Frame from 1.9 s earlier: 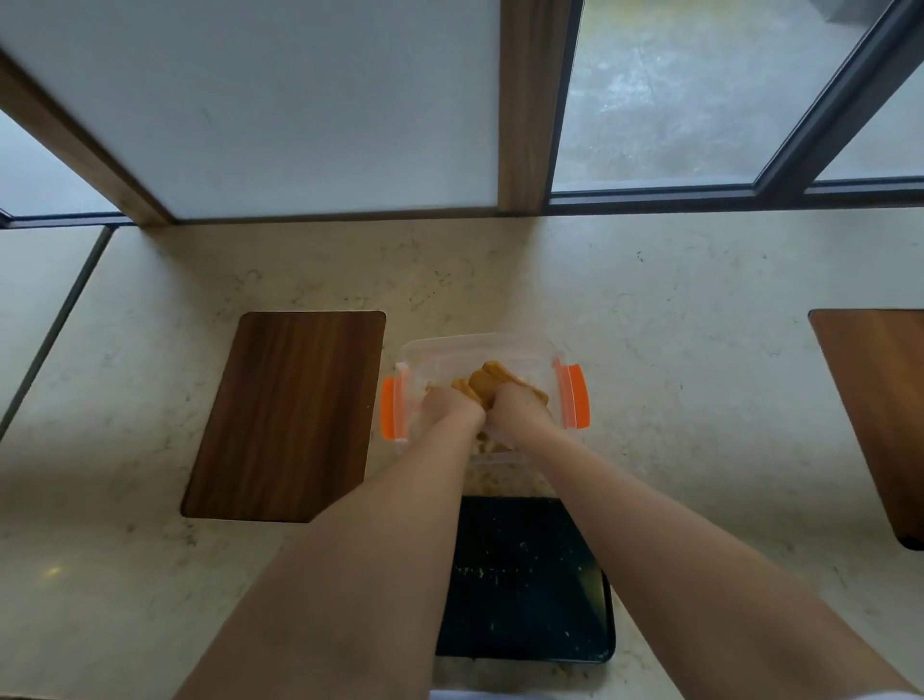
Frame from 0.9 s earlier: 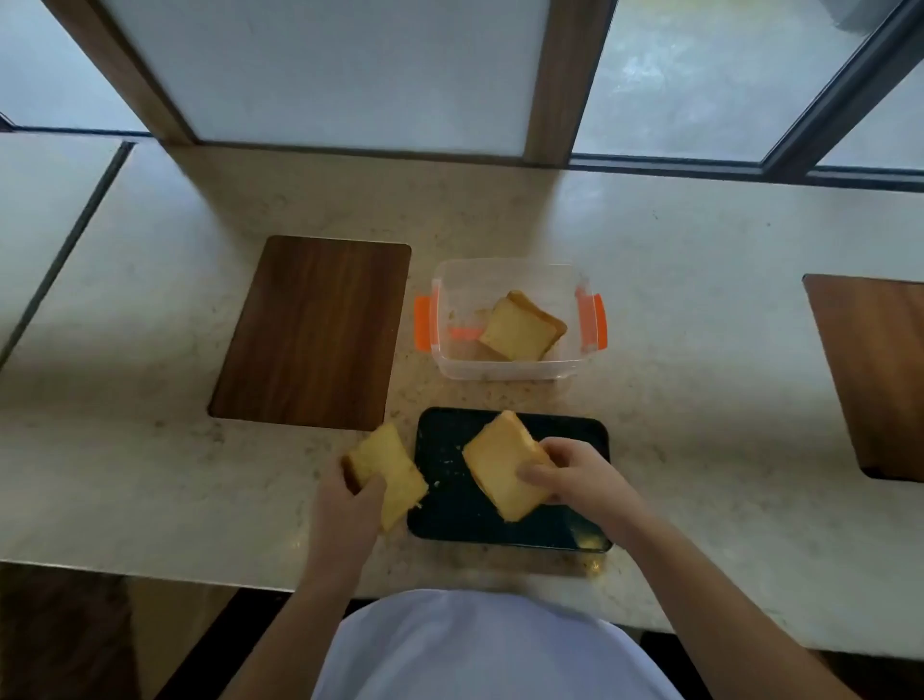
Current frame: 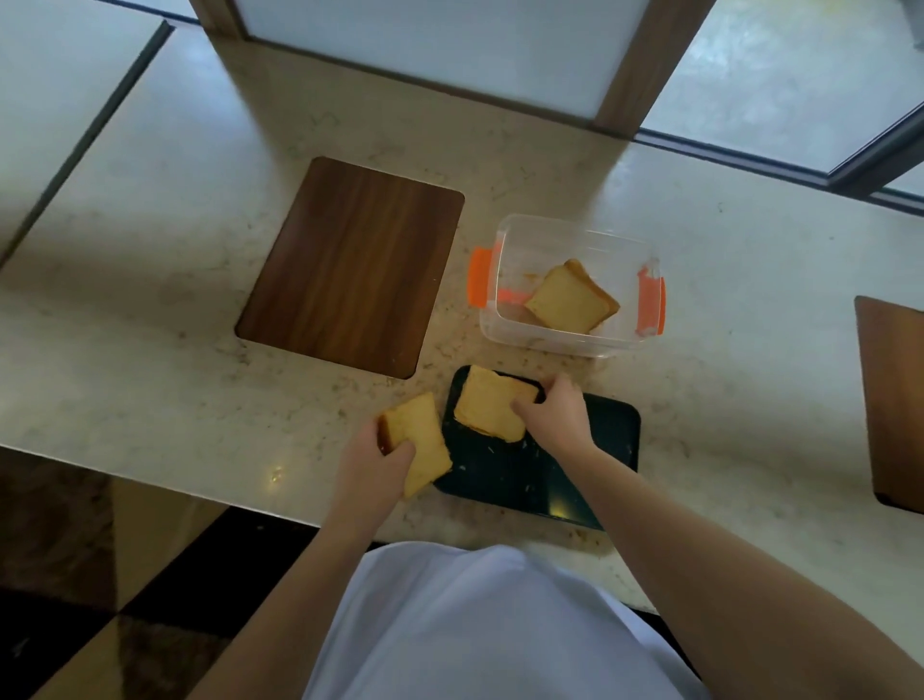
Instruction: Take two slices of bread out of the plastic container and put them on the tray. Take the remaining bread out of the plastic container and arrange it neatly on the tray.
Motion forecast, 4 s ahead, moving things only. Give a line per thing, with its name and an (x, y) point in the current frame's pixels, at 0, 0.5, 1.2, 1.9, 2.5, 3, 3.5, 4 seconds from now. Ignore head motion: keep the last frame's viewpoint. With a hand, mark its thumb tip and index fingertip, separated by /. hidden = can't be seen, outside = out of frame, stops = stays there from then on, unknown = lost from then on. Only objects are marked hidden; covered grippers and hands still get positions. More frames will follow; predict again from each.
slice of bread: (416, 443) (435, 437) (454, 427) (490, 461) (480, 466) (490, 465) stops
slice of bread: (569, 299) (569, 299) (569, 299) (569, 299) (569, 299) (569, 299) (573, 315) (581, 281)
left hand: (410, 439)/(403, 429) (430, 428)/(426, 414) (444, 431)/(421, 392) (457, 449)/(449, 440) (443, 455)/(447, 459) (580, 337)/(551, 317) (576, 287)/(563, 301) (614, 263)/(591, 274)
right hand: (517, 401)/(541, 382) (490, 430)/(528, 375) (496, 415)/(512, 407) (518, 463)/(522, 450) (515, 471)/(515, 462) (573, 346)/(571, 358) (583, 293)/(586, 285) (596, 272)/(601, 274)

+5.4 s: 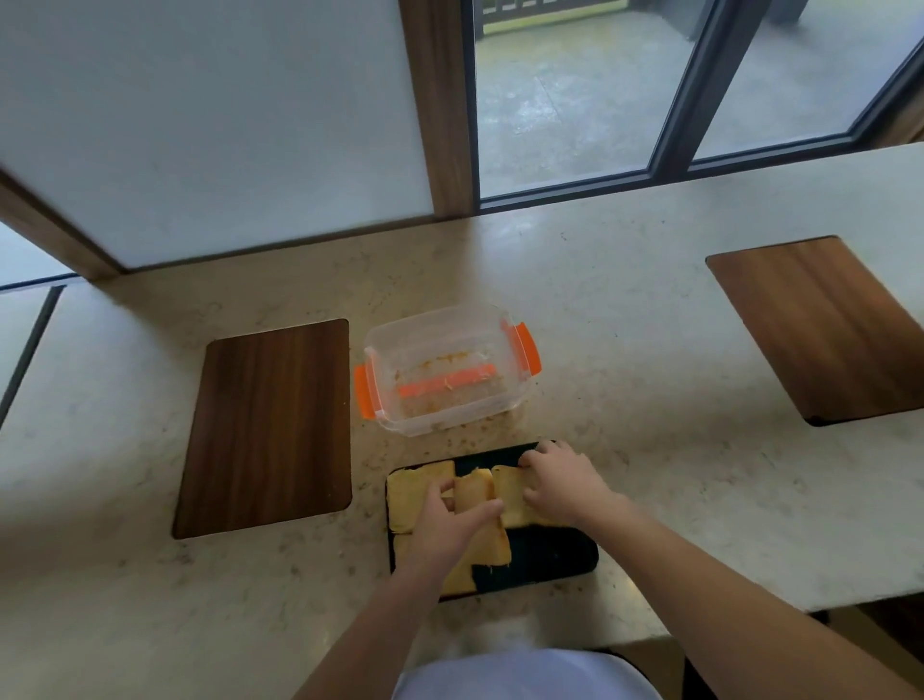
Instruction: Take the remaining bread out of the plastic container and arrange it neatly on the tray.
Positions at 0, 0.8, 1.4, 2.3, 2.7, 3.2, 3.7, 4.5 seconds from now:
slice of bread: (417, 495) (417, 495) (417, 495) (417, 495) (417, 495) (417, 495) (418, 498) (440, 494)
slice of bread: (523, 495) (529, 477) (535, 473) stops
slice of bread: (481, 520) (478, 505) (527, 497) (546, 539) stops
left hand: (500, 496)/(457, 477) (502, 477)/(450, 472) (522, 468)/(501, 481) (524, 538)/(495, 509) (537, 544)/(512, 518) (402, 517)/(408, 518) (397, 520)/(406, 524) (403, 525)/(395, 513)
right hand: (524, 487)/(521, 457) (550, 501)/(534, 462) (550, 525)/(549, 516) (574, 538)/(579, 511) (562, 548)/(557, 509) (471, 505)/(473, 475) (445, 508)/(455, 481) (469, 509)/(487, 476)

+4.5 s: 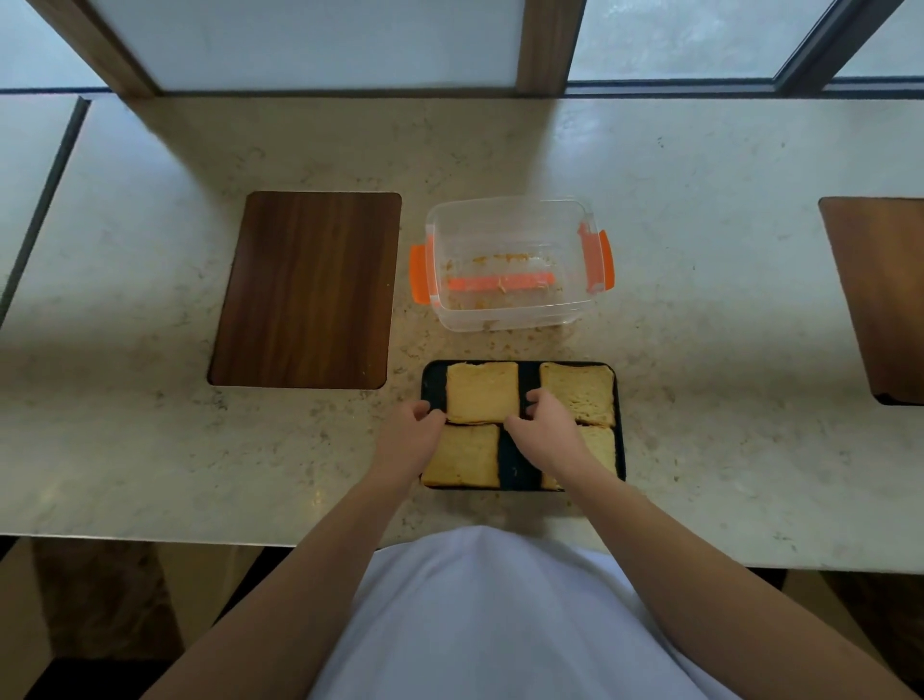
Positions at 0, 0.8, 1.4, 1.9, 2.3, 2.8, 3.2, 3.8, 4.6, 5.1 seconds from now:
slice of bread: (463, 455) (486, 456) stops
slice of bread: (579, 393) (579, 393) (579, 393) (579, 393) (579, 393) (576, 392) (575, 392) (559, 393) stops
slice of bread: (586, 453) (586, 453) (586, 453) (586, 453) (586, 453) (586, 453) (586, 453) (586, 457) (564, 457) (573, 457)
left hand: (441, 414)/(431, 402) (459, 444)/(456, 451) (468, 409)/(460, 415) (452, 407)/(440, 410) (476, 395)/(460, 376) (554, 392)/(536, 373) (550, 393)/(539, 374) (545, 423)/(539, 417) (527, 425)/(522, 414) (534, 406)/(523, 384)
right hand: (510, 412)/(530, 385) (511, 461)/(522, 449) (506, 411)/(521, 392) (488, 412)/(506, 392) (552, 406)/(562, 387) (602, 414)/(615, 394) (592, 411)/(606, 395) (611, 427)/(622, 418) (586, 436)/(603, 419) (574, 412)/(592, 397)

